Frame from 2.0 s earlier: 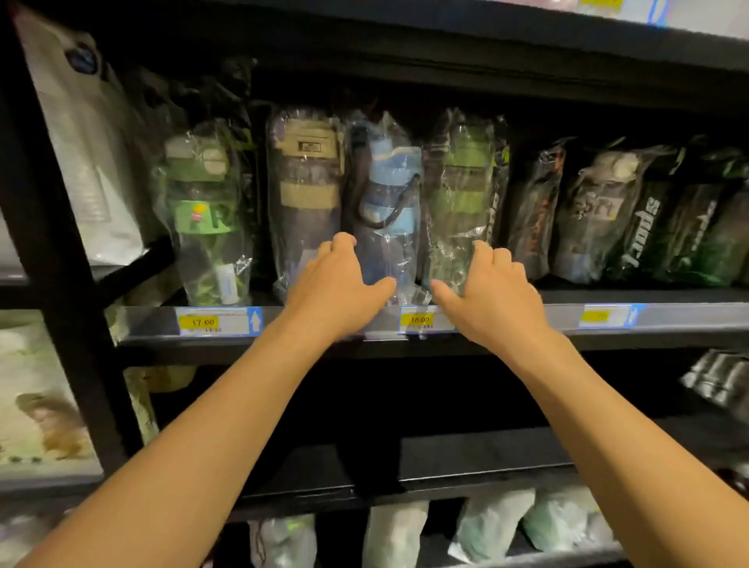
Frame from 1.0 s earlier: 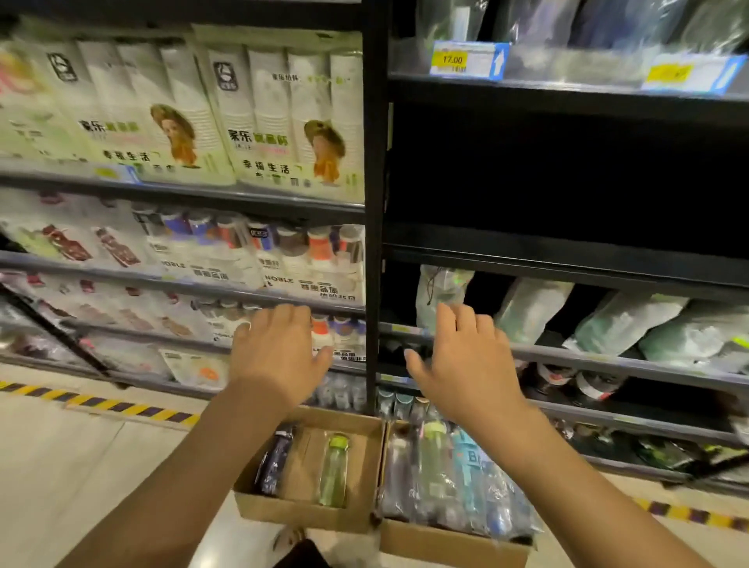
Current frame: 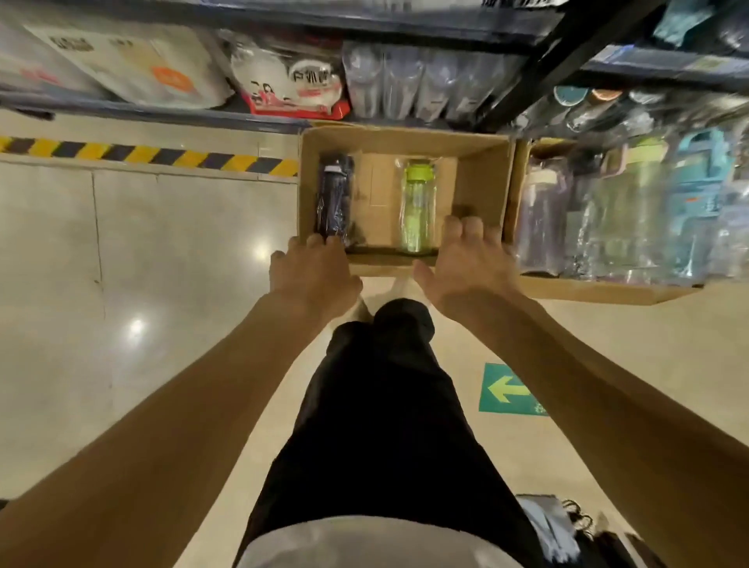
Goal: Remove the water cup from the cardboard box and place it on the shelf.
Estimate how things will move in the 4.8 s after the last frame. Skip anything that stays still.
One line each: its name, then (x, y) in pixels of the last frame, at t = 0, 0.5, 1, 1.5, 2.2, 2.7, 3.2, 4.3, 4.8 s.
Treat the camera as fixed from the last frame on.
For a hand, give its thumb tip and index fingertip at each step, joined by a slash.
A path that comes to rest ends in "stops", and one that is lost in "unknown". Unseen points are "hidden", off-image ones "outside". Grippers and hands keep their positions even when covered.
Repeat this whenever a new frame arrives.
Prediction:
dark purple bottle in plastic wrap: (334, 203) (334, 203) (341, 197) (345, 200) (266, 202) hidden hidden hidden hidden
lime green bottle in plastic wrap: (417, 206) (417, 206) (419, 204) (423, 208) outside hidden hidden hidden hidden
left hand: (355, 274)/(335, 253) (365, 226)/(330, 206) (361, 220)/(324, 208) (361, 230)/(332, 210) (384, 444)/(204, 231) unknown
right hand: (414, 258)/(449, 223) (395, 226)/(429, 205) (398, 225)/(435, 209) (403, 232)/(434, 211) (606, 528)/outside unknown

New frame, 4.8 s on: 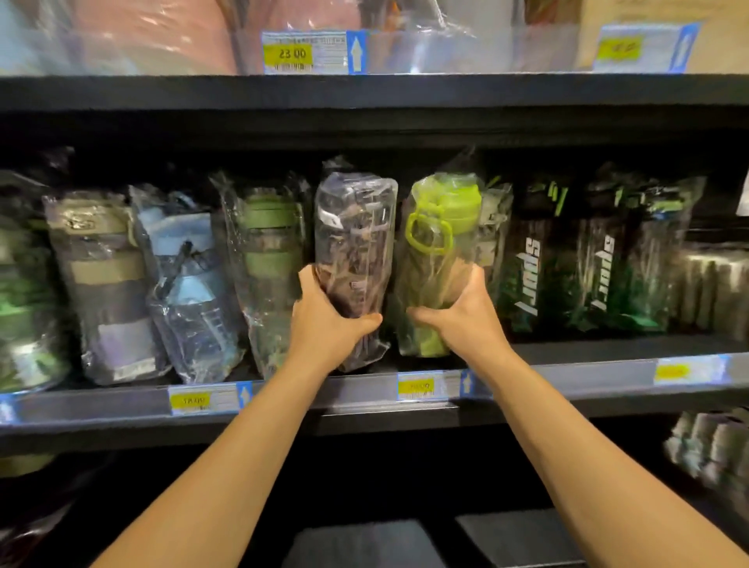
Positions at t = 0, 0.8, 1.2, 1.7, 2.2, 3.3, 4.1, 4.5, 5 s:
dark purple bottle in plastic wrap: (353, 267) (347, 274) (349, 293) (349, 293) hidden hidden hidden hidden hidden
lime green bottle in plastic wrap: (438, 265) (423, 274) (425, 288) (425, 288) hidden hidden hidden hidden hidden
left hand: (382, 317)/(329, 277) (375, 325)/(315, 304) (325, 358)/(289, 313) outside outside outside outside outside outside
right hand: (405, 309)/(446, 273) (400, 310)/(450, 291) (387, 365)/(433, 330) outside/(187, 550) outside outside outside outside outside/(162, 567)

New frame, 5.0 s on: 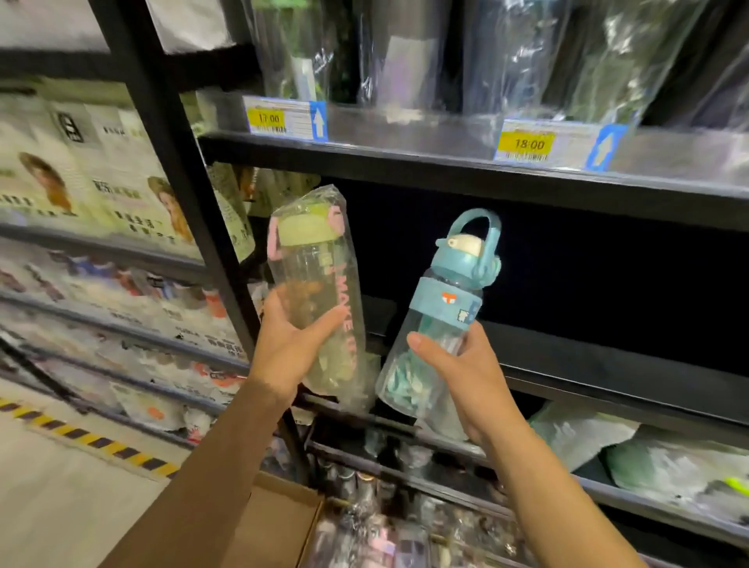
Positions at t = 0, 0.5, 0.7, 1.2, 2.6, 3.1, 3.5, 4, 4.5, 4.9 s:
pale green bottle with pink handle: (320, 299) (343, 230) (349, 222) (360, 222) (369, 216) stops
teal bottle with loop handle and letter B: (440, 322) (436, 250) (431, 238) (422, 222) (414, 226) stops
clear bottle with pink band and pink-blue lid: (377, 546) (377, 546) (377, 546) (377, 546) (377, 546) (377, 546) (377, 546) (377, 546) (378, 567) outside
left hand: (344, 307)/(307, 280) (355, 245)/(327, 224) (368, 231)/(325, 202) (377, 225)/(339, 194) (358, 267)/(338, 257) (365, 420)/(348, 383) outside/(366, 529) outside outside outside
right hand: (410, 337)/(435, 311) (397, 259)/(428, 250) (394, 249)/(433, 234) (387, 229)/(432, 210) (403, 266)/(444, 246) (409, 420)/(451, 383) outside/(452, 533) outside outside outside

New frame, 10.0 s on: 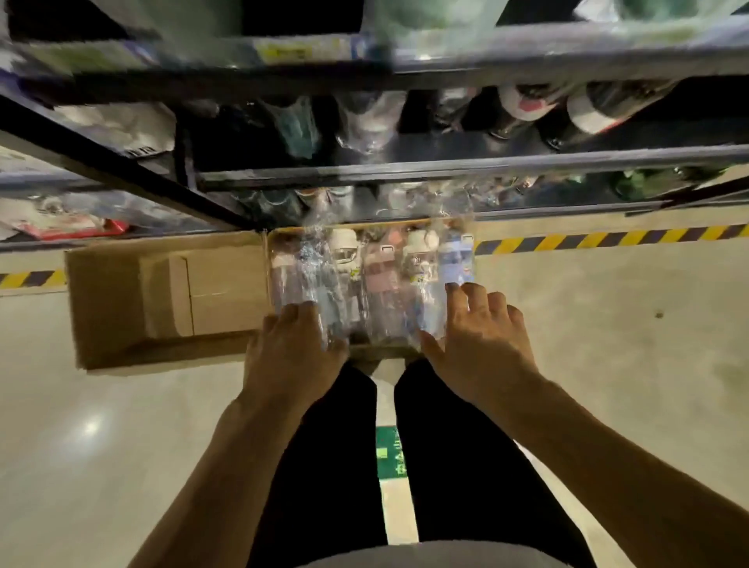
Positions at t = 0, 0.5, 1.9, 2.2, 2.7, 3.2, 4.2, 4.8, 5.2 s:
smoky gray bottle with dark lid: (320, 281) (316, 283) (472, 289) hidden hidden hidden hidden hidden hidden
clear bottle with blue cartoon band: (458, 267) (458, 267) (651, 304) hidden hidden hidden hidden hidden hidden
left hand: (344, 335)/(317, 309) (349, 309)/(296, 289) (551, 381)/(484, 322) unknown
right hand: (417, 325)/(452, 290) (435, 294)/(474, 275) (643, 402)/(675, 316) unknown

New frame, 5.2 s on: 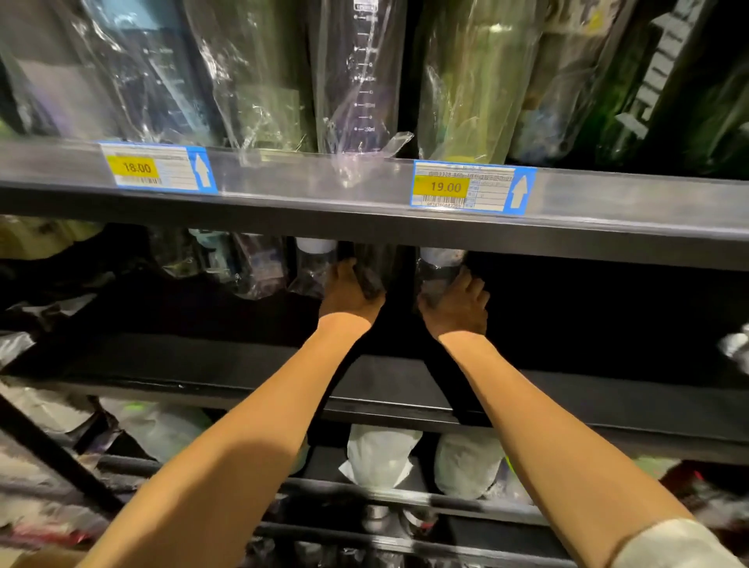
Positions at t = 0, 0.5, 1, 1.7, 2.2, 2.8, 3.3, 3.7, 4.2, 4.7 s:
pink bottle with small bunny band: outside outside outside outside outside outside outside outside (313, 475) (566, 385)
clear rabbit bottle with cream lid and blue label: outside outside outside outside outside outside outside outside (591, 511) (748, 399)
left hand: (379, 289)/(355, 257) (199, 435)/(187, 405) outside outside outside outside outside outside (345, 519)/(306, 395) (555, 435)/(486, 354)
right hand: (420, 296)/(466, 273) (279, 440)/(331, 393) outside outside outside outside outside outside (550, 534)/(607, 455) (665, 418)/(734, 383)

